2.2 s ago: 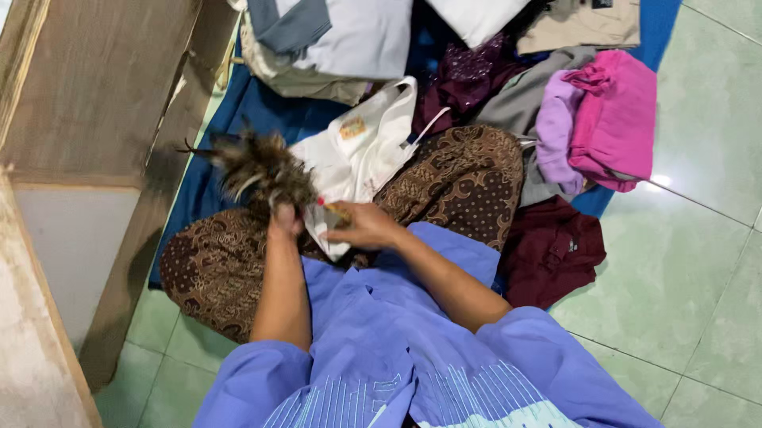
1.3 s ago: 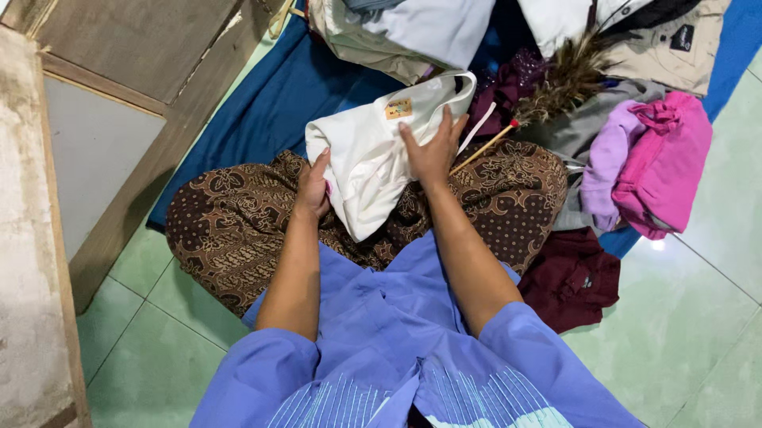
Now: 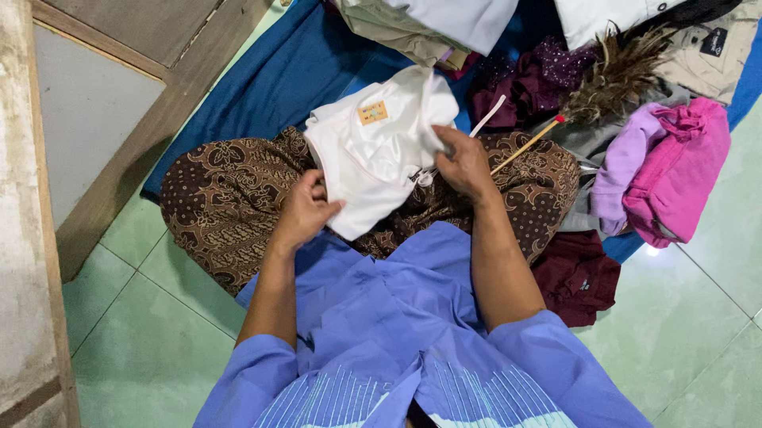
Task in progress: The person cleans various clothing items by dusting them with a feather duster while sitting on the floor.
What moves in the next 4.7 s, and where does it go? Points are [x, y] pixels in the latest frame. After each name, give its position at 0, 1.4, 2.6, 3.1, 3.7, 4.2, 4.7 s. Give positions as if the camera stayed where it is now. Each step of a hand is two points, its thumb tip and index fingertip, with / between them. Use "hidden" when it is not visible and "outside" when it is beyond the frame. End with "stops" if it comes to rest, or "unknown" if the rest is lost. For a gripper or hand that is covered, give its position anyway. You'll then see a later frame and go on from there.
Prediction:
white garment with flower embroidery: [377, 147] [364, 142] [363, 140] [348, 147] [343, 152] [346, 149] [344, 133]
left hand: [345, 202]/[335, 173] [378, 168]/[351, 125] [377, 173]/[351, 129] [305, 122]/[332, 113] [310, 133]/[288, 114] [343, 153]/[331, 123] [292, 112]/[279, 90]
right hand: [436, 155]/[434, 129] [398, 125]/[405, 95] [414, 114]/[425, 103] [344, 146]/[348, 141] [345, 192]/[355, 142] [354, 213]/[334, 178] [367, 169]/[362, 148]

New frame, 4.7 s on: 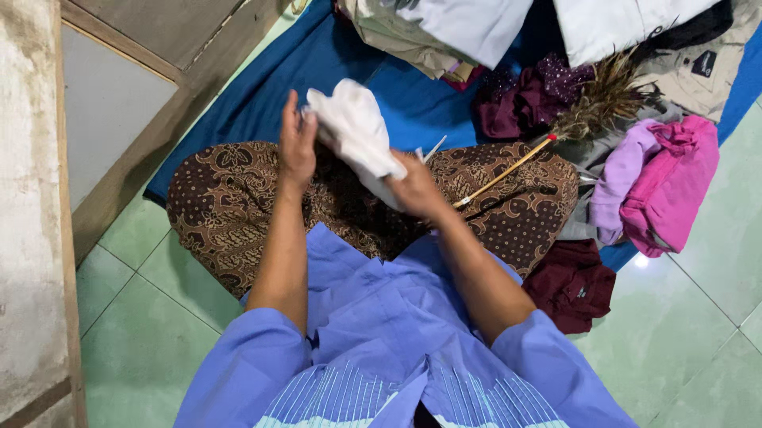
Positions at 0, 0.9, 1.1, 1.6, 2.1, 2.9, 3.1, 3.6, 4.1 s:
feather duster: [575, 119] [575, 119] [575, 119] [575, 119] [575, 119] [452, 110] [417, 146] [423, 160] [477, 134]
white garment with flower embroidery: [360, 137] [391, 128] [391, 125] [395, 135] [403, 127] [404, 134] [407, 134] [408, 133] [383, 116]
left hand: [311, 113]/[296, 91] [352, 126]/[342, 116] [356, 134]/[348, 123] [348, 99]/[337, 110] [400, 163]/[391, 124] [373, 137]/[351, 142] [370, 140]/[357, 141] [371, 135]/[365, 133] [354, 131]/[330, 92]
right hand: [381, 173]/[377, 153] [432, 140]/[442, 103] [433, 130]/[446, 104] [384, 160]/[407, 122] [395, 150]/[420, 123] [434, 203]/[440, 180] [442, 216]/[438, 201] [458, 220]/[455, 213] [501, 212]/[493, 193]

